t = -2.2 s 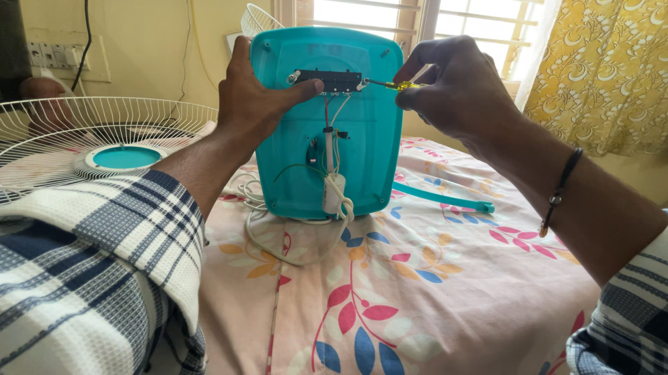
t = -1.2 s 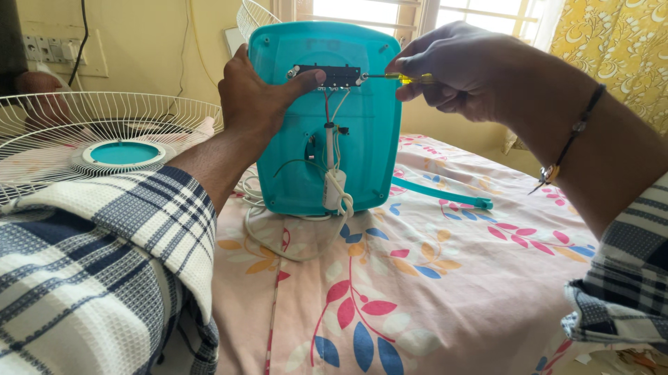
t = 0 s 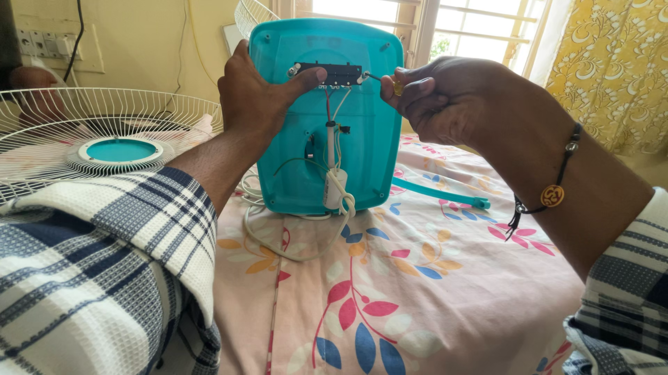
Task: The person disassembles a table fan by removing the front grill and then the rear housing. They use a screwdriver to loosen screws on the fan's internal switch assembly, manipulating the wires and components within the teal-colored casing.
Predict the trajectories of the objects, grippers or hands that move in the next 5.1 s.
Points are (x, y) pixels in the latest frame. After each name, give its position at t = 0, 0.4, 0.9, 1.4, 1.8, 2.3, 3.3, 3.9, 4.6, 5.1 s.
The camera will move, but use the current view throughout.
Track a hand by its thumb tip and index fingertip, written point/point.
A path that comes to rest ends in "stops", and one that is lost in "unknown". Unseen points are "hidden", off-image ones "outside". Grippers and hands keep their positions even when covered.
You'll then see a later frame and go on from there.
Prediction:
yellow-handled screwdriver: (397, 89) (410, 101) (408, 75) (410, 77) (410, 80) (404, 80) (409, 88) (393, 75) (405, 94) (401, 75)
right hand: (398, 69)/(395, 74) (393, 93)/(400, 93) (397, 74)/(405, 65) (401, 84)/(408, 75) (402, 86)/(406, 75) (397, 85)/(397, 79) (393, 76)/(397, 78) (393, 68)/(398, 72) (389, 87)/(403, 87) (389, 82)/(391, 75)

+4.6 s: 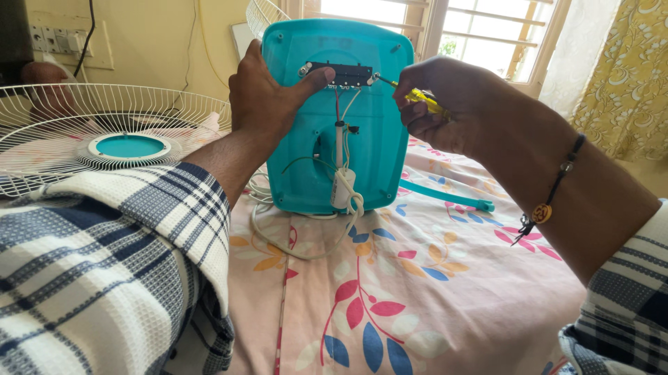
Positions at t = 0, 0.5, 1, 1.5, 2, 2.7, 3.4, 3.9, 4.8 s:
yellow-handled screwdriver: (414, 96) (411, 78) (399, 78) (393, 87) (417, 89) (419, 79) (418, 76) (401, 67) (399, 77)
right hand: (399, 89)/(412, 90) (399, 84)/(401, 77) (394, 71)/(399, 77) (411, 90)/(378, 88) (414, 82)/(409, 79) (411, 86)/(426, 72) (408, 77)/(416, 66) (397, 57)/(413, 47) (394, 85)/(399, 76)

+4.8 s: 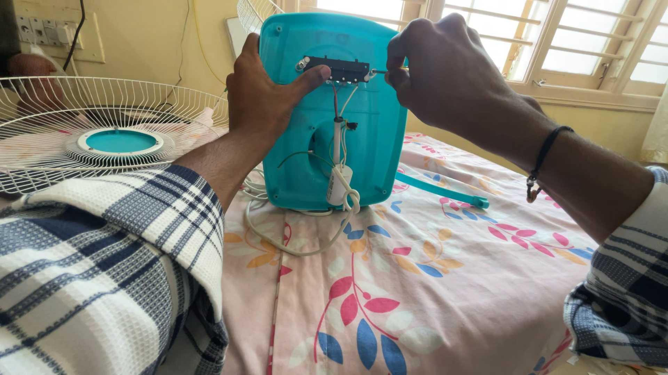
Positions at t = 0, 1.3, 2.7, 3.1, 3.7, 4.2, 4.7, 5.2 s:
yellow-handled screwdriver: (395, 72) (408, 76) (408, 96) (415, 78) (411, 84) (411, 84) (392, 72) (411, 72)
right hand: (389, 80)/(395, 71) (395, 75)/(394, 75) (405, 75)/(399, 93) (412, 88)/(411, 67) (403, 92)/(399, 72) (406, 93)/(398, 75) (397, 84)/(398, 79) (403, 55)/(403, 68)

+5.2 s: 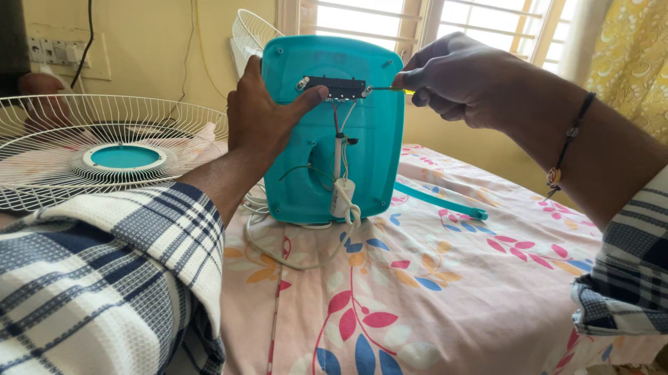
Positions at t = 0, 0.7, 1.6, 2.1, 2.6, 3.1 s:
yellow-handled screwdriver: (408, 91) (427, 143) (399, 150) (371, 90) (346, 95) (348, 92)
left hand: (324, 94)/(280, 77) (322, 96)/(283, 73) (333, 96)/(295, 68) (338, 93)/(273, 51) (332, 95)/(290, 59) (334, 93)/(288, 56)
right hand: (400, 75)/(401, 87) (416, 137)/(413, 139) (409, 144)/(409, 152) (381, 93)/(376, 88) (344, 97)/(341, 90) (341, 91)/(335, 79)

